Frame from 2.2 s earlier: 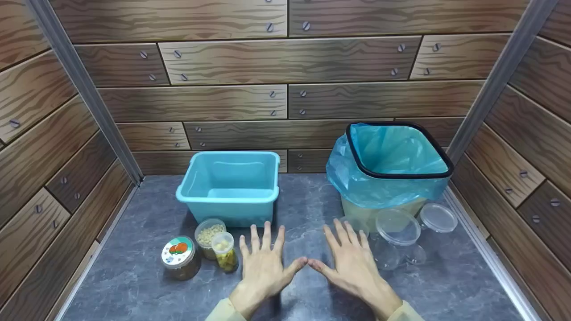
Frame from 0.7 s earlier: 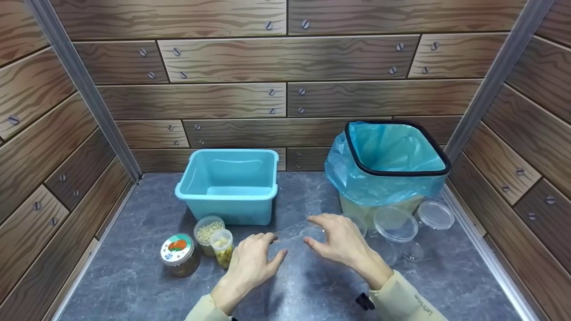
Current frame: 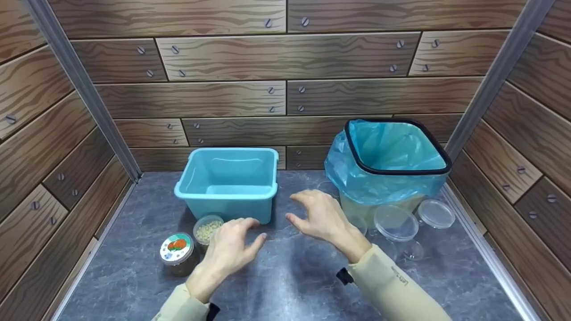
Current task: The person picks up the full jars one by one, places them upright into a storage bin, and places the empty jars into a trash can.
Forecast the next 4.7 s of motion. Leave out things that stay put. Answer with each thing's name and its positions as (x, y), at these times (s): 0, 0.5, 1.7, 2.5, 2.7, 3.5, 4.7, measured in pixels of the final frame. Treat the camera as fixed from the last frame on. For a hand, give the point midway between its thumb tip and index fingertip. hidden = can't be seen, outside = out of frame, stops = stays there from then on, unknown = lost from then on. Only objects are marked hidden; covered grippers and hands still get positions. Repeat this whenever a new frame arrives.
jar with white and teal fruit-printed lid: (179, 254) (179, 254) (179, 254) (179, 253) (179, 253) (180, 253) (175, 232)
left hand: (271, 232) (252, 227) (204, 231) (193, 248) (192, 249) (194, 249) (187, 226)
right hand: (297, 209) (289, 199) (275, 198) (274, 202) unknown

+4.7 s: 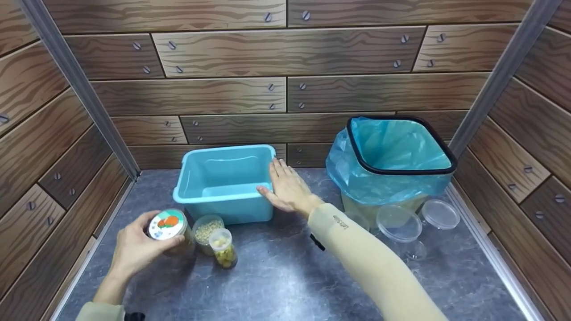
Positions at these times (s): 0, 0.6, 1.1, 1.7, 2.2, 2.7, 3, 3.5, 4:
jar with white and teal fruit-printed lid: (172, 234) (183, 190) (197, 170) (202, 175) (207, 179) (213, 183) (214, 184) (213, 186) (209, 193)
left hand: (186, 226) (197, 187) (210, 167) (214, 169) (219, 176) (226, 184) (227, 186) (225, 186) (224, 182)

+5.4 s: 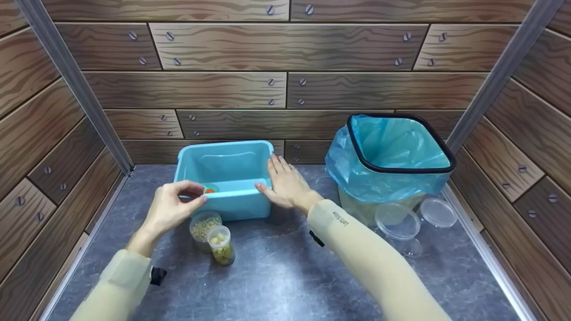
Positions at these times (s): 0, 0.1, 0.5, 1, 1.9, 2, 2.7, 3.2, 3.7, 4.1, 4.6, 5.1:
narrow clear jar of yellow pieces: (221, 245) (221, 245) (221, 245) (221, 245) (222, 245) (221, 245) (222, 237) (225, 217) (220, 174) (220, 165) (212, 162) (208, 163)
left hand: (217, 198) (217, 201) (221, 214) (232, 225) (235, 236) (235, 237) (236, 228) (238, 209) (234, 166) (231, 156) (223, 153) (219, 153)

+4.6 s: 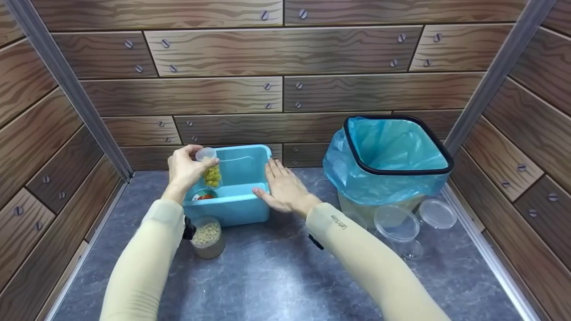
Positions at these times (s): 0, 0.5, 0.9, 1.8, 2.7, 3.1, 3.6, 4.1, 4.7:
narrow clear jar of yellow pieces: (210, 168) (206, 169) (206, 169) (204, 174) stops
left hand: (221, 158) (217, 158) (216, 159) (214, 165) (214, 164) (216, 172) (211, 198) (212, 227) (218, 229)

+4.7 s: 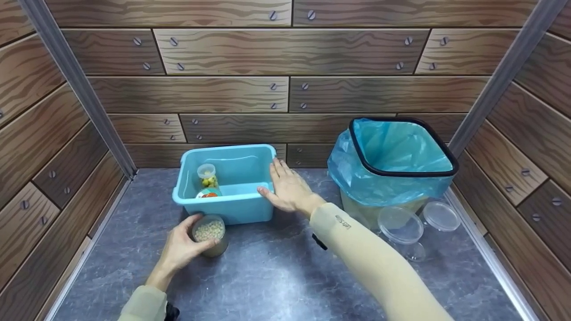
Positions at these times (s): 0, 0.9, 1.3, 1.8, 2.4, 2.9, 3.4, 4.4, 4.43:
wide clear jar of beige beans: (211, 235) (211, 237) (217, 239) (225, 235) (236, 222) (242, 201) (238, 178) (237, 170) (237, 169)
left hand: (221, 228) (225, 231) (230, 230) (238, 227) (249, 215) (255, 194) (251, 172) (249, 163) (249, 164)

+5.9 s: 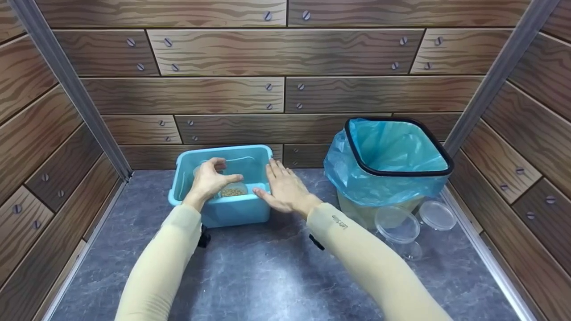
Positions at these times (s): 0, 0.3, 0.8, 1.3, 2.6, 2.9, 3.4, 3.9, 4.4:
left hand: (243, 172) (243, 171) (250, 180) (276, 193) (338, 169) (351, 156) (365, 156) (370, 156) (370, 156)
right hand: (270, 180) (270, 180) (275, 186) (292, 204) (377, 223) (403, 219) (442, 213) (439, 219) (444, 218)

